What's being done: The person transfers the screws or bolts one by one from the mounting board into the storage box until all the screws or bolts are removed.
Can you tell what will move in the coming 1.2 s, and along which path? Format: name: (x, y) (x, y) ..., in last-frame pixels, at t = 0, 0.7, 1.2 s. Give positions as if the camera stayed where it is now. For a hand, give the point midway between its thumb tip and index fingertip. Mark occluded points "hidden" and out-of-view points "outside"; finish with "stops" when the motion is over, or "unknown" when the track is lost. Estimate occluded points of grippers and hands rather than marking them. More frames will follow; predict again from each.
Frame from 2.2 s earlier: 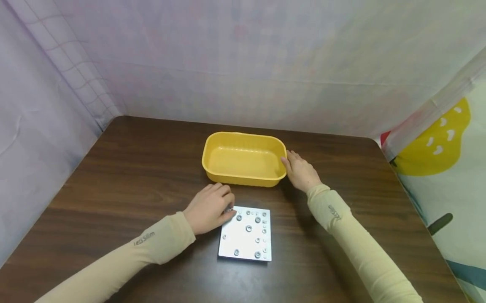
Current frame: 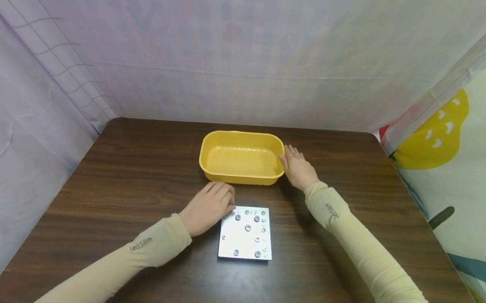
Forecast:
left hand: (239, 203) (240, 161) (241, 150)

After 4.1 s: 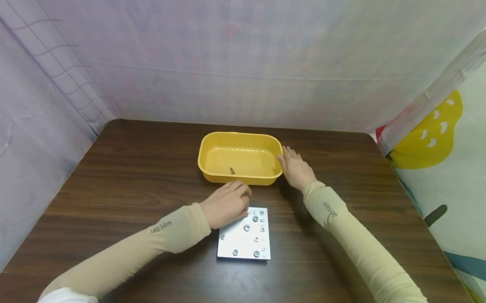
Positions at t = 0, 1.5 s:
left hand: (253, 210) (245, 160)

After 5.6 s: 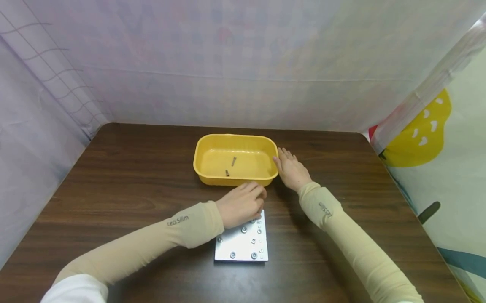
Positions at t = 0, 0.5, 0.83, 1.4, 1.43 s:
long metal screw: (259, 213) (259, 212) (259, 211) (248, 177) (247, 176)
left hand: (267, 210) (268, 207) (268, 204) (254, 174) (254, 174)

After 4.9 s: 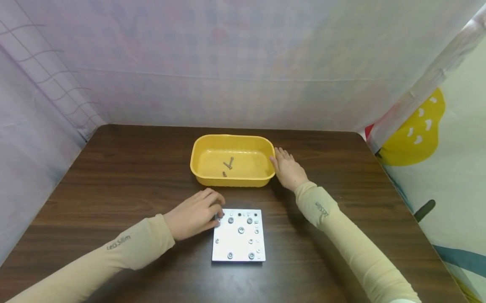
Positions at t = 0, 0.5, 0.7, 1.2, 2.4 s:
small metal screw: (219, 220) (220, 217) (221, 216) (222, 213) (219, 160)
left hand: (228, 218) (227, 217) (227, 217) (228, 209) (225, 157)

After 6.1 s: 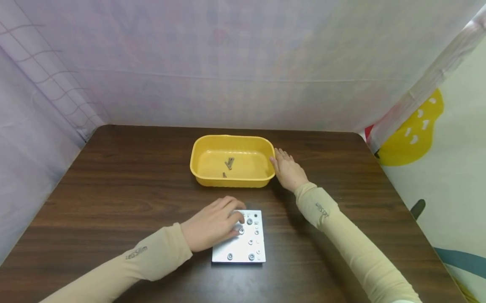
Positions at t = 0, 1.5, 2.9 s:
thick metal bolt: (241, 231) (242, 228) (225, 161)
left hand: (248, 225) (250, 224) (232, 160)

